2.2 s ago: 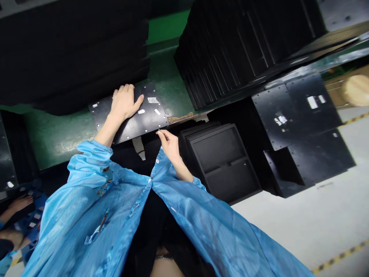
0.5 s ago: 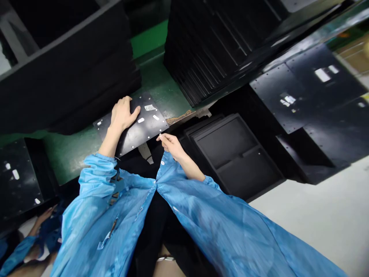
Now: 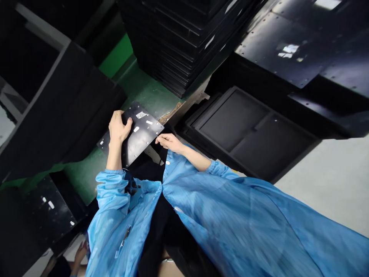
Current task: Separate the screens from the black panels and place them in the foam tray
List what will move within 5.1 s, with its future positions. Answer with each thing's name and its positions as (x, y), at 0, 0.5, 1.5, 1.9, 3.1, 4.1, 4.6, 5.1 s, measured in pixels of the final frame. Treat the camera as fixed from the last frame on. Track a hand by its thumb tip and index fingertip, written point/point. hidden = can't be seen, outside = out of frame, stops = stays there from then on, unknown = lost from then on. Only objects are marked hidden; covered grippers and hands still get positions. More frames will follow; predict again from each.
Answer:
black panel with several white stickers: (131, 135) (130, 135) (128, 131) (124, 140) (126, 142) (130, 141) (133, 140) (131, 138)
silver-backed screen with ribbon cable: hidden hidden hidden (129, 139) (134, 140) (199, 109) (182, 94) (54, 47)
thin metal pry tool: (157, 139) hidden hidden hidden hidden (228, 134) hidden hidden
left hand: (130, 118)/(126, 113) (130, 120)/(125, 111) (136, 144)/(138, 122) (107, 133)/(110, 120) (103, 138)/(109, 121) (146, 152)/(151, 140) (153, 150)/(143, 138) (149, 147)/(139, 136)
right hand: (157, 138)/(156, 144) (156, 137)/(155, 142) (155, 136)/(157, 139) (146, 143)/(144, 137) (148, 147)/(140, 146) (201, 127)/(203, 124) (188, 100)/(188, 100) (11, 19)/(11, 17)

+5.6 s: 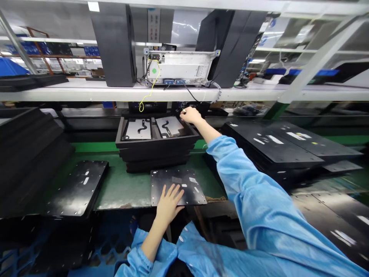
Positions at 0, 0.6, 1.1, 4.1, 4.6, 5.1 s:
black panel with several white stickers: (177, 186) (176, 188) (173, 185) hidden outside outside
left hand: (184, 207)/(185, 191) (158, 196)/(150, 183) (157, 194)/(149, 183) (240, 221)/(239, 219) (189, 185)/(192, 185) (186, 182)/(189, 183)
right hand: (179, 114)/(181, 115) (201, 167)/(203, 163) (193, 179)/(192, 174) unknown

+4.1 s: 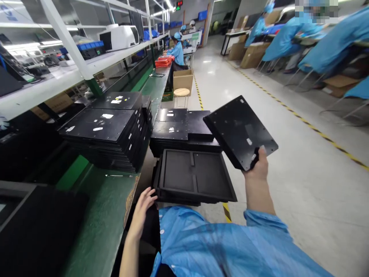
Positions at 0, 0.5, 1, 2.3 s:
black panel with several white stickers: (241, 133) (220, 128) (205, 124) (201, 121)
left hand: (150, 196)/(152, 188) (108, 227)/(113, 216) (105, 227)/(111, 217) (105, 226)/(110, 217)

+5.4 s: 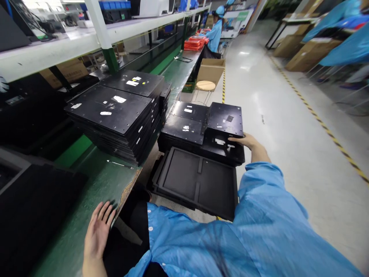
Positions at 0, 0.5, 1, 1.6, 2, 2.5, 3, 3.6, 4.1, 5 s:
thin metal pry tool: (115, 162) (115, 162) (115, 162) (115, 162) (115, 162) (115, 162) (116, 166) (128, 173) (133, 215) (131, 215)
black panel with two white stickers: hidden hidden hidden outside outside outside (87, 243) (93, 228) stops
small black stick-shaped object: hidden hidden (147, 197) (106, 227) hidden hidden hidden hidden hidden hidden
left hand: (96, 211)/(102, 204) (96, 212)/(103, 203) (76, 275)/(76, 263) outside outside outside outside/(90, 268) (103, 237)/(92, 221) (93, 204)/(86, 198) (93, 204)/(86, 199)

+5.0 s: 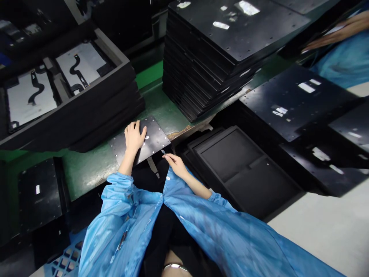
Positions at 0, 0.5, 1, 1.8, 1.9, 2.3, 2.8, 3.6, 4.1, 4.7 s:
thin metal pry tool: (164, 153) (163, 153) (161, 152) (161, 149) (161, 149) (158, 154) (151, 155) (155, 155) (150, 147) (145, 148)
black panel with two white stickers: (141, 141) (140, 142) (139, 144) (137, 144) (137, 144) (138, 147) (132, 146) (129, 147) (127, 147) (127, 144)
left hand: (145, 127)/(140, 121) (145, 128)/(140, 122) (145, 128)/(140, 122) (147, 158)/(150, 140) (145, 157)/(149, 140) (127, 140)/(132, 129) (122, 134)/(125, 125) (116, 134)/(121, 125) (117, 134)/(121, 126) (113, 133)/(115, 123)
right hand: (166, 157)/(162, 157) (163, 155)/(159, 157) (163, 155)/(159, 155) (164, 151)/(165, 152) (164, 150)/(166, 152) (160, 156)/(157, 151) (149, 156)/(141, 149) (151, 152)/(145, 147) (146, 153)/(139, 142) (142, 135)/(140, 135)

